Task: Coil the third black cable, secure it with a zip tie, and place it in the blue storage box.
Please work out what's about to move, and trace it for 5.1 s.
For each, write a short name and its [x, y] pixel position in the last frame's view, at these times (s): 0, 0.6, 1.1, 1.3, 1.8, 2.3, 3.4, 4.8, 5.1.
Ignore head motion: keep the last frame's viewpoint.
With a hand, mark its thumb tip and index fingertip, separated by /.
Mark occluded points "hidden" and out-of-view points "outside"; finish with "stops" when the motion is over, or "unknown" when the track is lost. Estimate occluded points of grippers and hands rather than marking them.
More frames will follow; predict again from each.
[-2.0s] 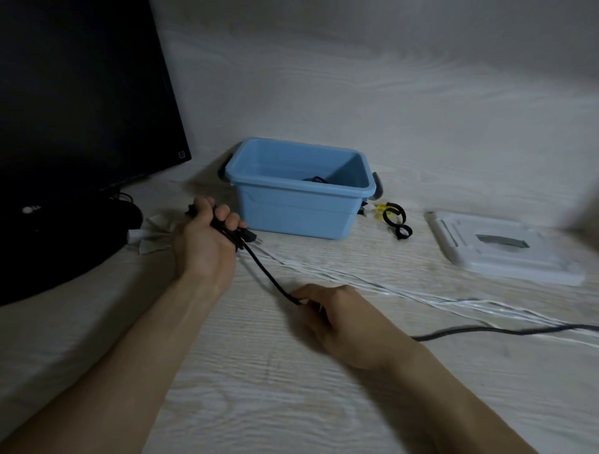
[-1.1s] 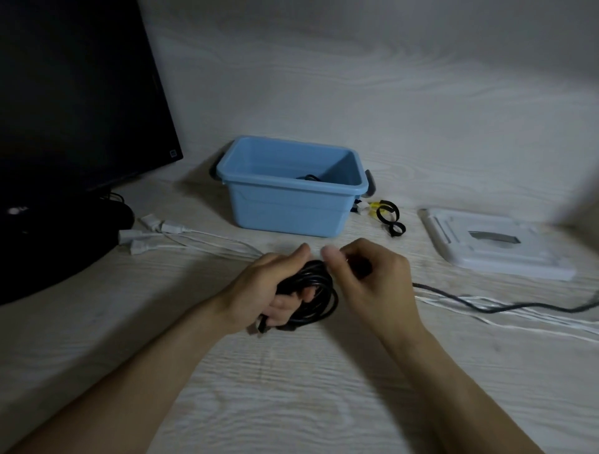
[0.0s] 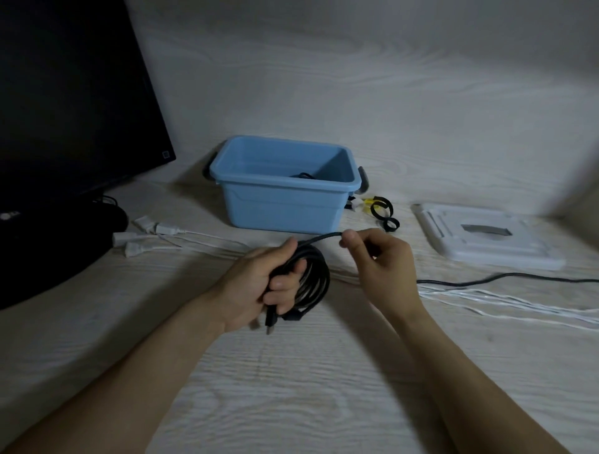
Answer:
black USB cable: [303, 279] [248, 240] [205, 243] [207, 215] [311, 275] [285, 254] [212, 217] [287, 260] [269, 246]
left hand: [298, 238]/[300, 269] [205, 216]/[213, 232] [180, 217]/[185, 223] [218, 204]/[228, 217] [306, 246]/[308, 289] [253, 213]/[253, 249] [224, 208]/[232, 221] [267, 214]/[257, 255] [236, 208]/[240, 241]
right hand: [346, 230]/[341, 246] [332, 251]/[335, 245] [286, 298]/[275, 291] [272, 294]/[267, 288] [303, 278]/[328, 267] [319, 251]/[318, 271] [278, 296]/[266, 290] [326, 245]/[326, 248] [309, 266]/[315, 254]

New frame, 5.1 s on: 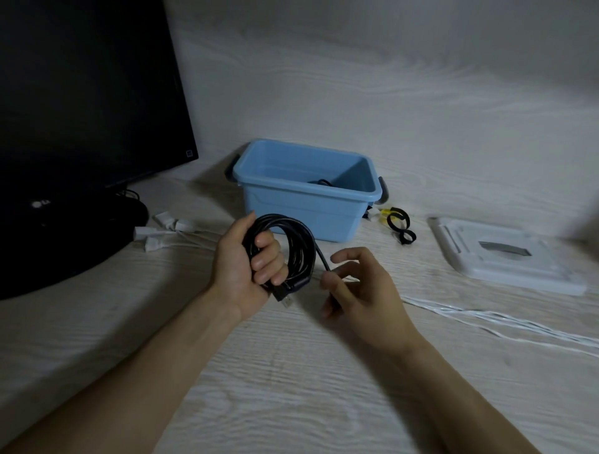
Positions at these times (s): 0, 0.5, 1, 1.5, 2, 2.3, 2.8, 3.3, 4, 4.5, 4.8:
black USB cable: [288, 251] [301, 261] [331, 271] [334, 296] [315, 272] [308, 275] [308, 270] [301, 270] [305, 274] [309, 275] [303, 268]
black cable tie: [407, 237] [407, 237] [407, 237] [407, 237] [407, 237] [407, 237] [403, 236] [399, 235] [376, 240] [342, 258] [335, 279]
left hand: [258, 211]/[261, 244] [272, 220]/[272, 258] [307, 238]/[321, 273] [328, 260]/[348, 287] [298, 229]/[297, 260] [299, 230]/[296, 258] [292, 227]/[298, 255] [285, 228]/[288, 255] [290, 234]/[292, 260] [297, 235]/[299, 263] [328, 248]/[326, 270]
right hand: [326, 273]/[333, 262] [320, 267]/[299, 284] [353, 245]/[333, 268] [344, 249]/[340, 280] [341, 254]/[327, 266] [338, 256]/[328, 288] [395, 243]/[391, 231] [400, 241]/[403, 236] [372, 247]/[371, 233] [330, 267]/[327, 256] [327, 273]/[319, 258]

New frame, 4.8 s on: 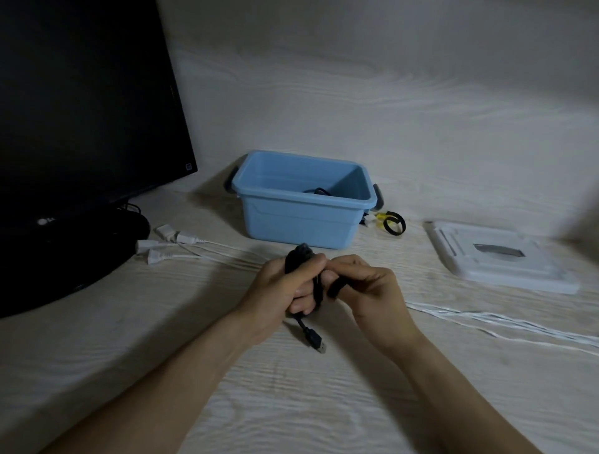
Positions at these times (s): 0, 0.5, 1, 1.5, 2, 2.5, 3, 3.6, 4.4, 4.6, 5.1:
black USB cable: [303, 276] [309, 279] [315, 276] [320, 275] [312, 268] [316, 273] [321, 279] [328, 267] [337, 292] [346, 343] [351, 346]
black cable tie: [335, 286] [342, 276] [342, 291] [349, 288] [353, 283] [359, 285] [356, 280] [359, 272] [359, 296] [365, 276] [363, 267]
left hand: [327, 256]/[326, 277] [320, 268]/[308, 284] [324, 274]/[315, 291] [331, 277]/[322, 295] [325, 269]/[319, 286] [334, 286]/[328, 297] [331, 295]/[337, 293] [330, 270]/[335, 286] [328, 275]/[327, 303] [346, 303]/[342, 325] [350, 300]/[348, 318]
right hand: [327, 280]/[319, 265] [344, 285]/[337, 268] [329, 304]/[335, 290] [336, 293]/[331, 295] [329, 286]/[332, 292] [337, 287]/[339, 297] [341, 291]/[356, 305] [333, 279]/[330, 299] [346, 302]/[336, 283] [336, 290]/[342, 286] [340, 273]/[348, 286]

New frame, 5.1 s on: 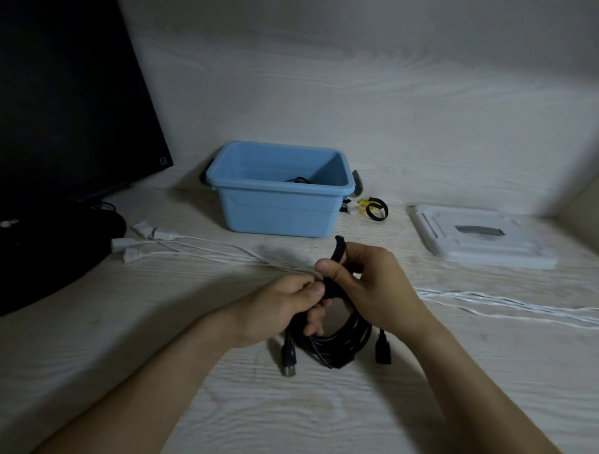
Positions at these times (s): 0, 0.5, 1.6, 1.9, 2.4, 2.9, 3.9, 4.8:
black USB cable: [329, 332] [331, 309] [331, 298] [328, 292] [325, 290] [305, 288] [313, 316] [331, 244]
black cable tie: [337, 253] [349, 251] hidden hidden hidden [303, 256] hidden hidden
left hand: [327, 286]/[326, 305] [337, 289]/[346, 283] [309, 274]/[320, 268] [299, 266]/[315, 256] [300, 277]/[313, 263] [290, 255]/[298, 266] [325, 266]/[315, 288] [313, 201]/[319, 230]
right hand: [316, 261]/[324, 273] [330, 258]/[333, 265] [324, 269]/[321, 277] [313, 256]/[310, 270] [325, 251]/[323, 259] [301, 270]/[300, 265] [308, 271]/[315, 266] [386, 223]/[384, 215]

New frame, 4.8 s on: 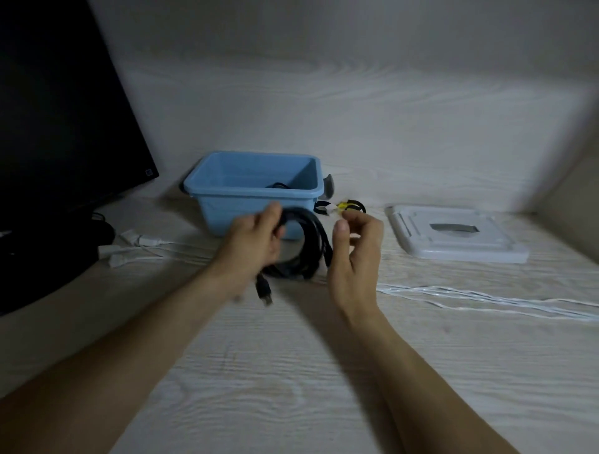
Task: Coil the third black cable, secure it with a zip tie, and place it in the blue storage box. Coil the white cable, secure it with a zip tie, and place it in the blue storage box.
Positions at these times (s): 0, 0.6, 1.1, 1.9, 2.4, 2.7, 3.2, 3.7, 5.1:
black USB cable: [296, 243] [269, 146] [264, 160] [256, 182] stops
white cable: hidden hidden hidden [282, 269] [275, 250] [279, 252] [270, 220] [292, 214] [233, 235]
left hand: [275, 204]/[280, 229] [263, 112]/[245, 142] [287, 173]/[272, 176] [269, 274]/[277, 263] [253, 247]/[251, 250] [251, 249]/[225, 259] [212, 219]/[189, 244] [270, 254]/[275, 259] [218, 220]/[226, 200]
right hand: [342, 222]/[342, 214] [325, 238]/[330, 231] [320, 240]/[326, 236] [290, 278]/[291, 266] [294, 257]/[290, 254] [309, 255]/[306, 251] [354, 215]/[355, 239] [284, 240]/[340, 186] [274, 280]/[259, 272]

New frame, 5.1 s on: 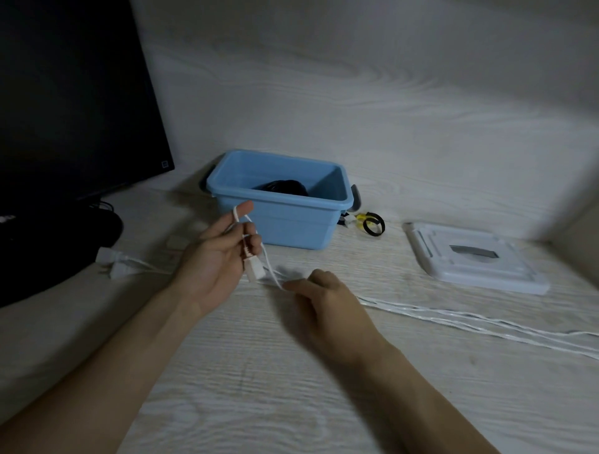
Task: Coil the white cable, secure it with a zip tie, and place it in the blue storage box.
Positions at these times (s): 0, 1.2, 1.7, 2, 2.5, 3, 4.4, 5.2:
white cable: [257, 243] [308, 277] [254, 236] [278, 250] [272, 262] [244, 243] [242, 243] [279, 287]
left hand: [244, 226]/[254, 205] [296, 271]/[291, 298] [233, 219]/[241, 227] [270, 251]/[280, 255] [265, 249]/[261, 273] [217, 209]/[211, 233] [234, 263]/[258, 243] [272, 265]/[253, 276]
right hand: [298, 295]/[281, 284] [298, 274]/[305, 276] [341, 256]/[344, 261] [334, 262]/[338, 272] [373, 242]/[373, 259] [339, 256]/[351, 263] [273, 309]/[280, 318] [307, 272]/[291, 267]

